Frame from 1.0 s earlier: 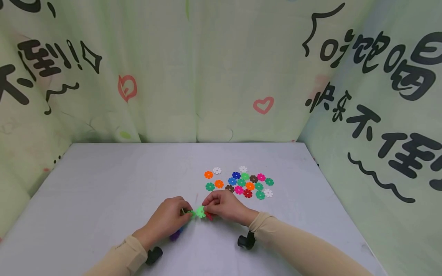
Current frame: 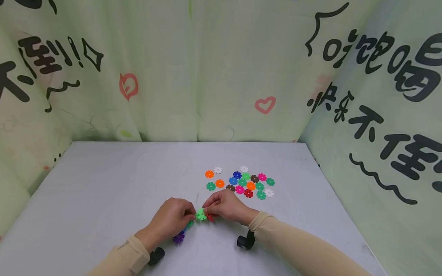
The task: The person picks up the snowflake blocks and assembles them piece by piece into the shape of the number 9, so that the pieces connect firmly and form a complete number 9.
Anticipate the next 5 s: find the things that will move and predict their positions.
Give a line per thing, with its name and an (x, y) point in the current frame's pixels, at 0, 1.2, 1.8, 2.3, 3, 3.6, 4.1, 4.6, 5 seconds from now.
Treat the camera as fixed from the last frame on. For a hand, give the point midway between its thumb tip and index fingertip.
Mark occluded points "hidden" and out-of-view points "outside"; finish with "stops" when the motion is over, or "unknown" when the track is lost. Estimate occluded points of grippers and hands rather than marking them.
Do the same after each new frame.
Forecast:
pink snowflake block: (240, 189) (240, 189) (240, 189) (239, 189) (239, 194) (224, 211) (217, 216) (213, 214) (211, 211)
right hand: (210, 207) (229, 203) (246, 194) (245, 192) (245, 194) (231, 207) (224, 212) (221, 210) (219, 208)

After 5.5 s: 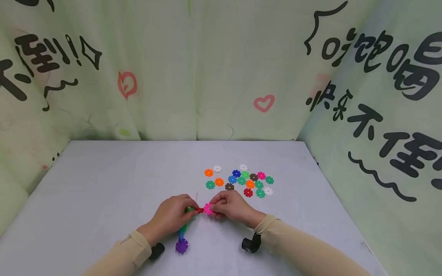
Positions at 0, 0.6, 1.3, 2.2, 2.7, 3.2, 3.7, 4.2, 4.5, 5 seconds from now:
light green and red snowflake block pair: (195, 210) (194, 213) (195, 213) (194, 215) (193, 216) (191, 212) (187, 212) stops
pink snowflake block: (209, 209) (207, 210) (207, 211) (205, 211) (203, 211) (202, 213) (197, 212) stops
right hand: (217, 204) (216, 206) (215, 207) (214, 207) (212, 207) (212, 207) (232, 190) (235, 187) (237, 190) (235, 192)

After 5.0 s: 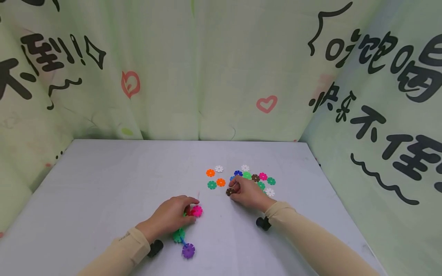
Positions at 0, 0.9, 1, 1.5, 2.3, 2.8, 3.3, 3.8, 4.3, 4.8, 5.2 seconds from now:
snowflake block chain with purple end: (180, 236) (177, 241) (177, 241) (177, 242) (178, 241) (179, 243) (180, 243) stops
light green and red snowflake block pair: (187, 213) (187, 213) (187, 213) (187, 213) (184, 223) (184, 224) (184, 225) (182, 230) (180, 231) stops
brown snowflake block: (229, 192) (204, 213) (204, 213) (203, 211) (202, 208) stops
orange snowflake block: (220, 182) (220, 182) (220, 182) (220, 182) (220, 182) (220, 182) (220, 182) (220, 182) (221, 183) (224, 188) (212, 209)
right hand: (236, 192) (213, 212) (213, 213) (212, 212) (210, 209) (209, 211) (208, 210) (217, 201) (226, 182) (230, 189) (219, 205)

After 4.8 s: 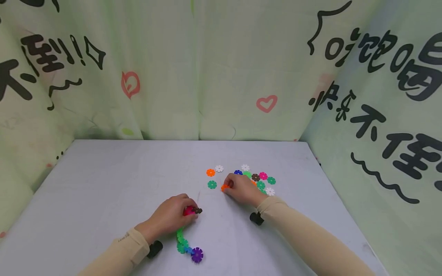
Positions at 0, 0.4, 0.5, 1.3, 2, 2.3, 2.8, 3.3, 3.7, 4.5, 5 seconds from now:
brown snowflake block: (198, 211) (198, 210) (198, 210) (197, 210) (196, 212) (196, 211) (195, 211) (192, 208) (191, 206) stops
orange snowflake block: (224, 188) (212, 208) (210, 209) (205, 212) (202, 213) (202, 213) (201, 212) (199, 209) stops
green snowflake block: (212, 185) (212, 185) (212, 185) (212, 185) (212, 185) (212, 185) (213, 185) (214, 194) (209, 209) (203, 209) (203, 208)
right hand: (230, 188) (219, 205) (217, 205) (214, 208) (212, 205) (221, 193) (219, 185) (221, 193) (218, 209) (213, 209) (212, 208)

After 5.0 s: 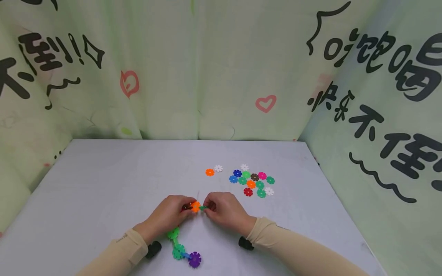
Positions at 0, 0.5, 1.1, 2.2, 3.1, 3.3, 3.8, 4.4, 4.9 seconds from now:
orange snowflake block: (210, 172) (210, 172) (210, 172) (212, 178) (213, 187) (213, 201) (208, 207) stops
right hand: (211, 208) (210, 209) (219, 195) (216, 177) (220, 185) (221, 196) (216, 203) stops

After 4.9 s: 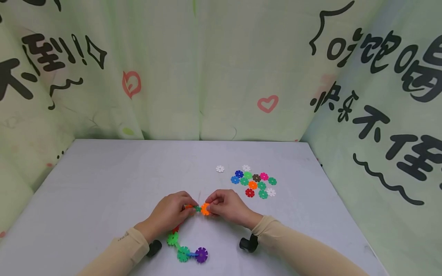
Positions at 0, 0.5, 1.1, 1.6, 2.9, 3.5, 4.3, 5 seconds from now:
white snowflake block: (220, 169) (220, 169) (220, 169) (220, 169) (220, 170) (219, 186) (211, 209) (210, 209)
right hand: (214, 205) (213, 205) (210, 204) (221, 190) (225, 170) (224, 186) (217, 210) (216, 209)

